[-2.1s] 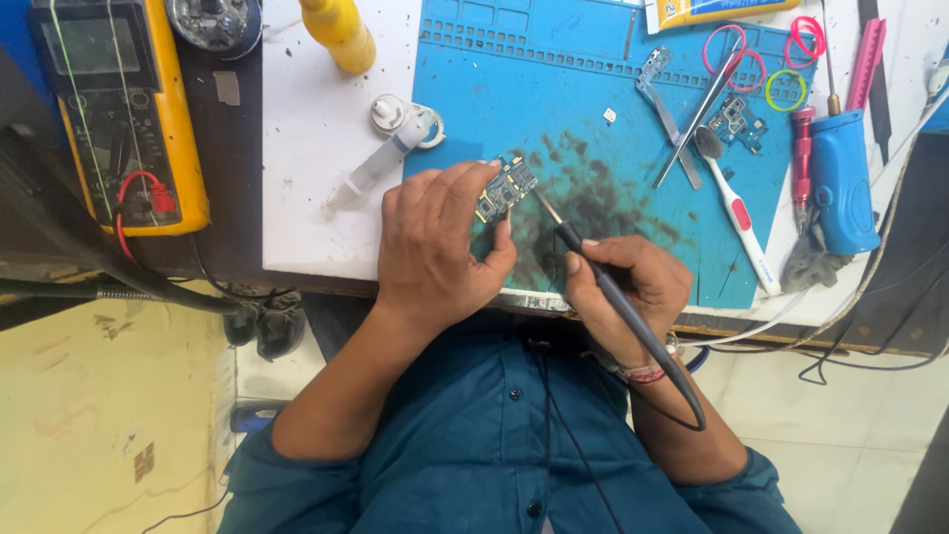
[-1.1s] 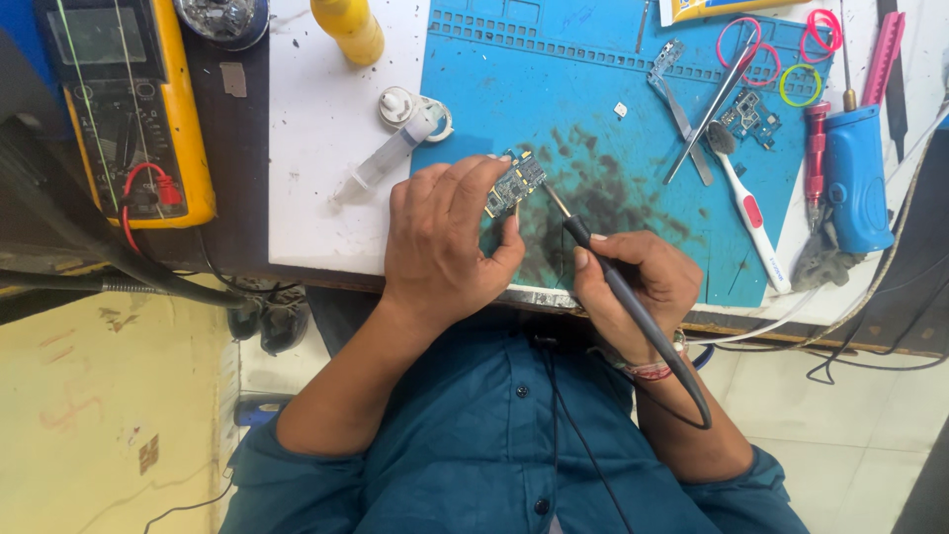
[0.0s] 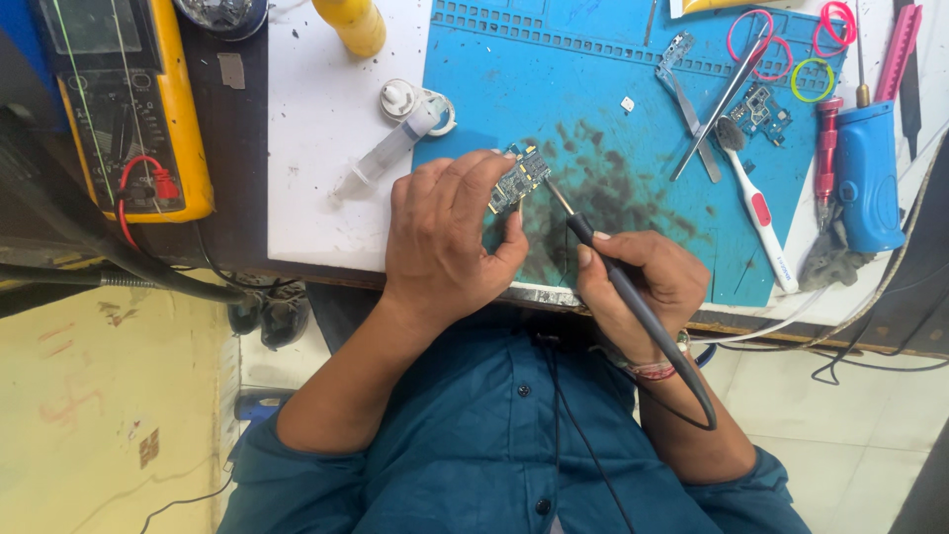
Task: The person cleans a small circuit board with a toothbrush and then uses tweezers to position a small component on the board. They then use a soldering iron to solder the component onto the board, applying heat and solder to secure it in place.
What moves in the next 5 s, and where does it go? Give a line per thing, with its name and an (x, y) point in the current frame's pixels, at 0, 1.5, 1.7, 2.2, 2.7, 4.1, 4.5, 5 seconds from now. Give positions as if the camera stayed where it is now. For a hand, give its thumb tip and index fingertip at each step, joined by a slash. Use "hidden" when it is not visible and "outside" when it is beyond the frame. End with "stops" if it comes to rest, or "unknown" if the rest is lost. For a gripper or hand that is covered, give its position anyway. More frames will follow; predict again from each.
small circuit board with gold contacts: (519, 178) (521, 175) (523, 175) (531, 162) stops
black soldering iron: (629, 291) (629, 290) (650, 294) (643, 298) (630, 304) stops
left hand: (512, 219)/(506, 156) (513, 218)/(507, 160) (508, 217)/(513, 156) (506, 204)/(517, 154) (500, 215)/(513, 180) (508, 227)/(519, 196) stops
right hand: (586, 249)/(601, 241) (591, 249)/(606, 243) (614, 246)/(633, 233) (605, 248)/(627, 240) (583, 257)/(598, 253) stops

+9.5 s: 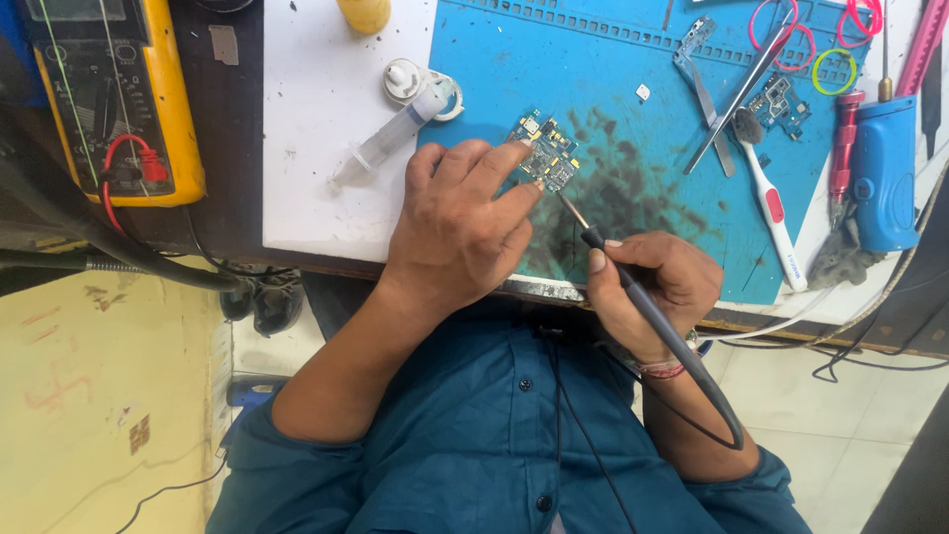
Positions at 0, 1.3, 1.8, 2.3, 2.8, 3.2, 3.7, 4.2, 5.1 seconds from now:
black soldering iron: (645, 304) (641, 303) (637, 305) (635, 306) (630, 308) (628, 307) (628, 307) (624, 310) (604, 316)
right hand: (599, 252)/(617, 250) (596, 250)/(614, 251) (594, 252)/(612, 252) (594, 252)/(610, 251) (592, 253)/(608, 252) (590, 254)/(607, 253) (592, 255)/(606, 253) (588, 254)/(605, 253) (567, 261)/(592, 261)

